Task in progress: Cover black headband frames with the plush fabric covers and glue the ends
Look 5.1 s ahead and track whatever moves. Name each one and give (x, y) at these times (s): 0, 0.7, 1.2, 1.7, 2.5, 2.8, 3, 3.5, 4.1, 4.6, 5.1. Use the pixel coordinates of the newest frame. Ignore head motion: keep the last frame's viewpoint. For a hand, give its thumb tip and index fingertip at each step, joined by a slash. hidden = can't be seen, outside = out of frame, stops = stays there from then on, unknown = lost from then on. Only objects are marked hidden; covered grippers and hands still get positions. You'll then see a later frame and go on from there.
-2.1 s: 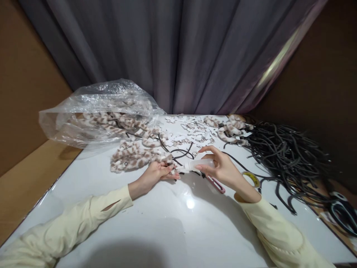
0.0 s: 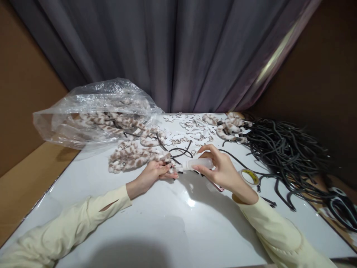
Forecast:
spotted plush headband: (165, 160) (165, 160) (165, 160) (165, 160) (163, 161) (164, 161) (165, 161) (159, 157) (150, 148) stops
small white glue bottle: (199, 165) (199, 165) (201, 163) (205, 159) (240, 143) (237, 141) (238, 141) (233, 140) stops
pink thread snips: (215, 185) (215, 185) (215, 185) (215, 185) (215, 185) (215, 185) (215, 185) (203, 177) hidden hidden (144, 182)
left hand: (174, 164)/(172, 168) (174, 165)/(171, 168) (174, 164)/(171, 168) (174, 165)/(172, 167) (172, 168)/(171, 170) (170, 170)/(174, 173) (169, 171)/(174, 173) (168, 169)/(172, 168) (162, 157)/(168, 158) (165, 160)/(171, 159) (165, 159)/(172, 160)
right hand: (195, 165)/(199, 154) (194, 166)/(199, 156) (195, 162)/(203, 154) (198, 159)/(206, 150) (234, 144)/(240, 136) (230, 144)/(239, 133) (230, 145)/(240, 134) (210, 181)/(210, 182) (201, 181)/(199, 160) (179, 184)/(175, 177) (178, 184)/(177, 187)

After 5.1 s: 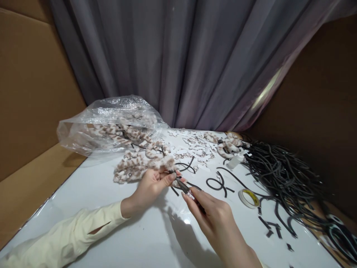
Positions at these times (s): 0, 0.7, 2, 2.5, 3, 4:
spotted plush headband: (166, 164) (165, 163) (167, 163) (167, 162) (166, 163) (176, 173)
pink thread snips: (187, 190) (186, 189) (190, 188) (189, 188) (186, 188) (195, 192)
left hand: (179, 174)/(182, 175) (179, 173)/(183, 173) (180, 173)/(182, 173) (180, 172)/(183, 172) (180, 173)/(181, 172) (181, 183)/(185, 191)
right hand: (188, 198)/(187, 201) (188, 196)/(184, 197) (189, 196)/(188, 200) (188, 194)/(186, 196) (183, 191)/(190, 210) (196, 199)/(200, 197)

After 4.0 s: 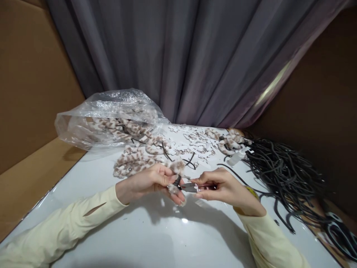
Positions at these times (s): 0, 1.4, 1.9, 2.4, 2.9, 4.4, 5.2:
spotted plush headband: (176, 168) (168, 157) (166, 155) (163, 152) (164, 153) (158, 154) (163, 151)
pink thread snips: (195, 188) (194, 182) (190, 182) (194, 182) (191, 182) (182, 179) (191, 179)
left hand: (181, 179)/(185, 186) (180, 169)/(185, 176) (180, 167)/(184, 168) (177, 164)/(181, 164) (179, 165)/(183, 165) (176, 164)/(175, 170) (176, 166)/(180, 171)
right hand: (195, 194)/(200, 193) (195, 186)/(203, 193) (192, 189)/(190, 184) (193, 187)/(201, 193) (189, 186)/(195, 193) (180, 182)/(186, 192) (190, 184)/(196, 188)

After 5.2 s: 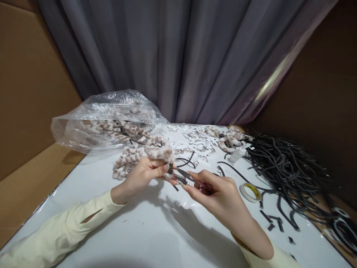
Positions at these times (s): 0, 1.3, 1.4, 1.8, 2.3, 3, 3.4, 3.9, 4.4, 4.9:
pink thread snips: (189, 179) (188, 181) (189, 181) (187, 180) (192, 184) (191, 184) (189, 182) (195, 187) (192, 183) (191, 183)
left hand: (173, 166)/(177, 171) (171, 167)/(176, 173) (172, 168)/(177, 173) (173, 169)/(175, 176) (176, 170)/(179, 177) (177, 171)/(182, 177) (178, 169)/(183, 174) stops
right hand: (188, 184)/(194, 188) (187, 186)/(192, 189) (187, 186)/(193, 190) (187, 184)/(196, 195) (191, 188)/(195, 188) (191, 189)/(196, 194) (188, 186)/(194, 191) (195, 190)/(199, 192) (192, 188)/(195, 189) (191, 189)/(197, 192)

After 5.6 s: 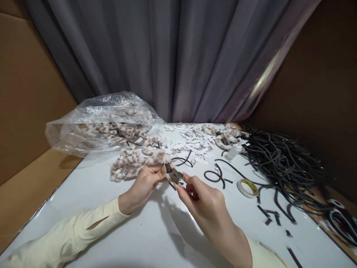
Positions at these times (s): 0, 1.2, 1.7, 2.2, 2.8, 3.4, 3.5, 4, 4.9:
spotted plush headband: (156, 159) (156, 156) (155, 152) (162, 158) (157, 178) (148, 180) (149, 177) (171, 198) (160, 183)
pink thread snips: (181, 181) (182, 181) (180, 178) (202, 167) (216, 159) (209, 171) (210, 171) (209, 176) (200, 187)
left hand: (170, 168)/(177, 171) (171, 167)/(177, 172) (170, 163)/(174, 168) (167, 166)/(174, 175) (154, 166)/(149, 179) (143, 181)/(137, 187) (141, 173)/(138, 182) (154, 178)/(163, 191) (133, 216)/(132, 221)
right hand: (180, 185)/(182, 186) (182, 186)/(188, 193) (179, 184)/(183, 188) (199, 172)/(205, 174) (210, 161)/(219, 163) (205, 171)/(208, 175) (207, 173)/(209, 175) (208, 178)/(209, 181) (196, 160)/(201, 168)

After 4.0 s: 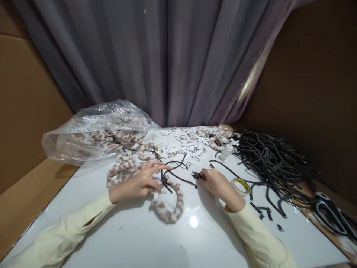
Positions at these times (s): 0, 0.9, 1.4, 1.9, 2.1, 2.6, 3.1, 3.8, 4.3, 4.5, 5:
spotted plush headband: (167, 201) (157, 187) (157, 187) (157, 187) (157, 187) (157, 187) (157, 187) (153, 199) (143, 196) (141, 194) (135, 187)
pink thread snips: (201, 176) (196, 184) stops
black headband frame: (168, 163) (168, 163) (165, 162) (151, 144) (152, 146) (158, 155) (160, 166) (173, 182) (177, 188) stops
left hand: (149, 182)/(159, 193) (130, 221)/(129, 226) (129, 220)/(130, 223) (127, 219)/(130, 222) (127, 218)/(129, 220) (130, 203)/(135, 207) (139, 186)/(135, 194) (139, 188)/(140, 189) (137, 176)/(135, 178) (136, 181)/(137, 178) (145, 166)/(144, 183)
right hand: (202, 178)/(204, 181) (189, 162)/(195, 169) (176, 159)/(167, 156) (174, 139)/(168, 142) (162, 145)/(156, 149) (157, 159)/(164, 169) (151, 167)/(149, 166) (156, 173)/(156, 176) (153, 182)/(152, 185) (156, 170)/(156, 172) (166, 164)/(174, 166)

